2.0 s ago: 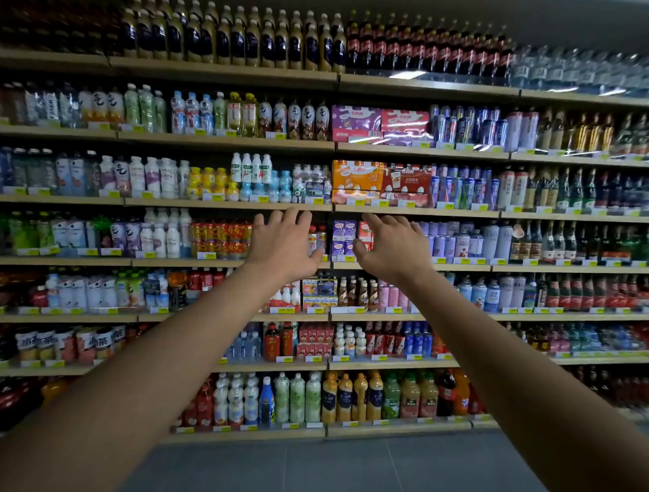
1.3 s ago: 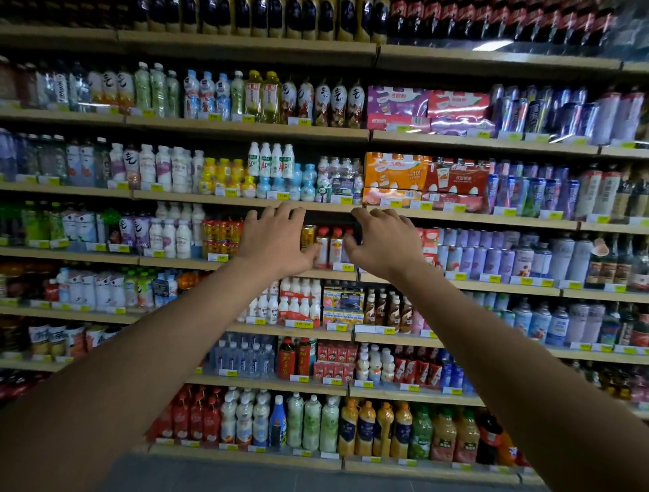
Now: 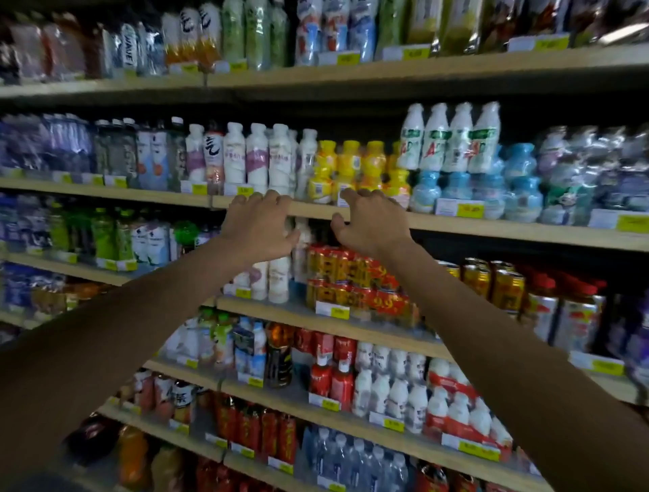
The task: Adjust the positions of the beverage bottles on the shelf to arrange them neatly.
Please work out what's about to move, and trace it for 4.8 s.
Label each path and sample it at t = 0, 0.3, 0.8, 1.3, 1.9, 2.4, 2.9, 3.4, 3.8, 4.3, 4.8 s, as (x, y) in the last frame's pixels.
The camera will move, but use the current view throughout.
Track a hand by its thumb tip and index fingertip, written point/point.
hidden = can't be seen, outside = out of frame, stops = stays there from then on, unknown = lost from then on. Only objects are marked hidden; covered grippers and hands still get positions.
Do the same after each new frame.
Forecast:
jasmine tea bottle with white cap: (177, 154) (177, 154) (177, 154) (177, 154) (177, 154) (177, 154) (180, 152) (165, 145) (126, 149) (86, 155) (70, 129)
left hand: (300, 227)/(287, 196) (251, 210)/(240, 186) (188, 200)/(177, 181) (166, 181)/(157, 171) (143, 180)/(144, 174) (140, 181)/(142, 179) (147, 187)/(147, 171) (139, 189)/(144, 172) (111, 184)/(117, 170) (63, 180)/(72, 174) (67, 185)/(75, 170)
right hand: (334, 212)/(343, 193) (275, 195)/(282, 180) (217, 192)/(223, 183) (184, 168)/(196, 163) (163, 138)/(176, 124) (160, 141)/(176, 123) (158, 148)/(179, 133) (143, 144)/(160, 129) (101, 136)/(119, 133) (62, 143)/(83, 144) (47, 127)/(73, 117)

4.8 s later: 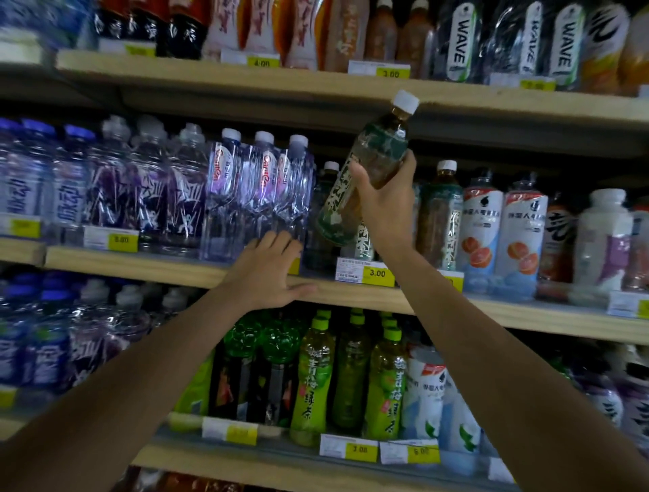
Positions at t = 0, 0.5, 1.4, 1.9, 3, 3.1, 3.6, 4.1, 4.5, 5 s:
jasmine tea bottle with white cap: (365, 170) (327, 204) (327, 211) (327, 211) (327, 211) (327, 211) (327, 211) (327, 211) (327, 211) hidden
white milk drink bottle with purple label: (602, 249) (602, 249) (602, 249) (602, 249) (602, 249) (603, 244) (596, 240) outside outside outside
left hand: (317, 286)/(297, 247) (318, 285)/(298, 246) (318, 278)/(295, 252) (452, 296)/(439, 261) (638, 267)/(590, 249) (635, 256)/(584, 240) (631, 252)/(583, 233) outside outside outside
right hand: (352, 162)/(396, 149) (312, 194)/(352, 180) (334, 229)/(338, 221) (477, 285)/(481, 270) outside outside outside outside outside outside

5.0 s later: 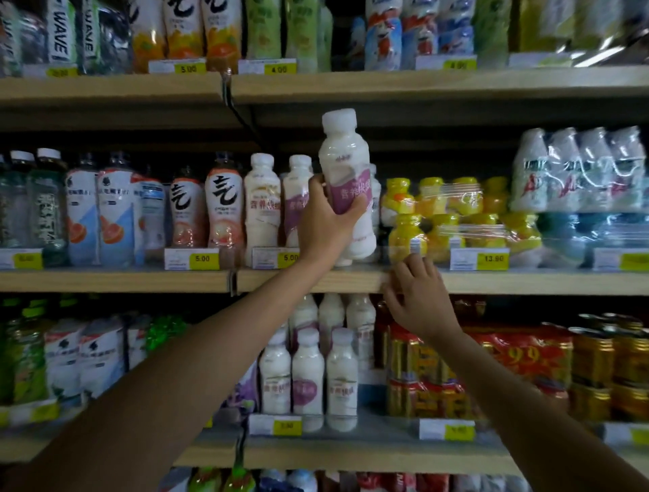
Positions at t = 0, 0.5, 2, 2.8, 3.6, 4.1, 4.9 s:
white milk drink bottle with purple label: (348, 186) (374, 178) (372, 208) (371, 220) (371, 220) hidden hidden
left hand: (364, 194)/(334, 178) (393, 188)/(362, 172) (381, 208)/(357, 194) (349, 327)/(337, 280) (170, 438)/(158, 398) outside outside
right hand: (386, 283)/(396, 278) (389, 288)/(396, 281) (386, 290)/(394, 275) (381, 324)/(390, 280) (220, 430)/(231, 399) (43, 438)/(68, 406) outside

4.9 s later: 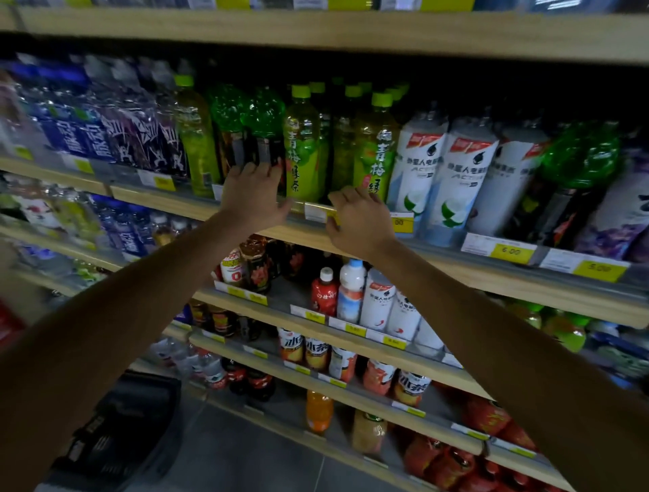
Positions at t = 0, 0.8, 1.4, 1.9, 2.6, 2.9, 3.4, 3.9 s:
green plum tea bottle with lime cap: (198, 138) (198, 138) (194, 132) (191, 133) (317, 147) (341, 150) (338, 156) (337, 153)
left hand: (290, 196)/(273, 167) (211, 159)/(181, 143) (212, 154)/(186, 138) (212, 158)/(181, 129) (334, 173)/(302, 144) (353, 175)/(320, 136) (349, 181)/(320, 162) (346, 178)/(316, 160)
right hand: (331, 219)/(335, 201) (254, 203)/(259, 186) (262, 222)/(257, 186) (268, 223)/(257, 183) (386, 245)/(383, 215) (406, 248)/(397, 219) (408, 248)/(395, 218) (402, 249)/(395, 215)

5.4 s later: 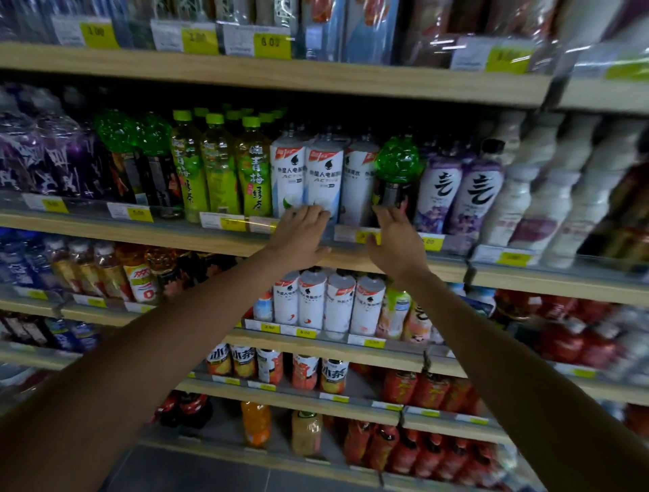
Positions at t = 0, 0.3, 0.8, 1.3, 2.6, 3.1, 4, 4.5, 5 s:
round-topped green bottle with black label: (396, 183) (396, 183) (389, 178) (392, 180) (332, 195) (201, 191) (96, 158) (83, 134) (89, 153)
left hand: (330, 246)/(326, 207) (346, 252)/(331, 222) (338, 256)/(332, 216) (335, 256)/(333, 216) (275, 250)/(276, 215) (144, 237)/(138, 204) (68, 228)/(66, 193) (62, 224)/(63, 191) (60, 224)/(63, 192)
right hand: (373, 234)/(376, 204) (405, 210)/(423, 183) (378, 173)/(421, 140) (379, 177)/(416, 146) (317, 178)/(355, 146) (164, 171)/(213, 144) (45, 132)/(107, 111) (41, 118)/(99, 103) (46, 145)/(100, 125)

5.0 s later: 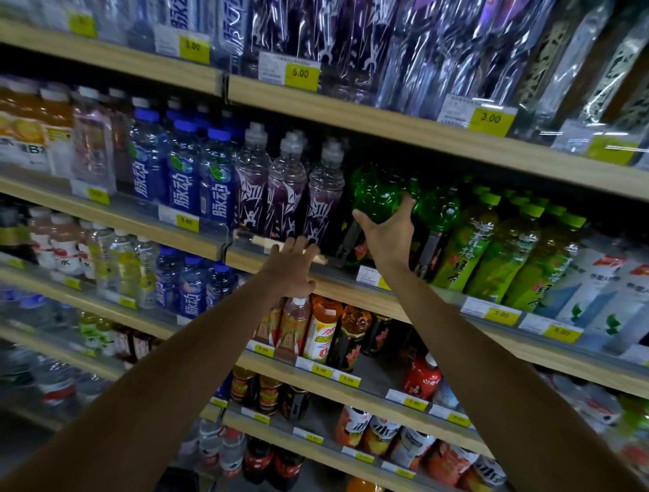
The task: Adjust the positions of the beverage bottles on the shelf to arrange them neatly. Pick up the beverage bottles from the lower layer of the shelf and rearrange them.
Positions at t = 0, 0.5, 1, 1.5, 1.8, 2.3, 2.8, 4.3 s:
round-topped green bottle with black label: (367, 215) (356, 215) (354, 213) (354, 212) (356, 216) (356, 216) (356, 216) hidden
left hand: (313, 282)/(316, 246) (314, 279)/(315, 245) (313, 280)/(315, 247) (311, 282)/(315, 247) (311, 282)/(315, 249) (344, 295)/(334, 257) (523, 395)/(507, 356) outside
right hand: (354, 208)/(401, 194) (341, 207)/(383, 188) (341, 207)/(378, 189) (344, 205)/(383, 188) (349, 213)/(385, 187) (403, 296)/(403, 284) (595, 408)/(591, 381) outside

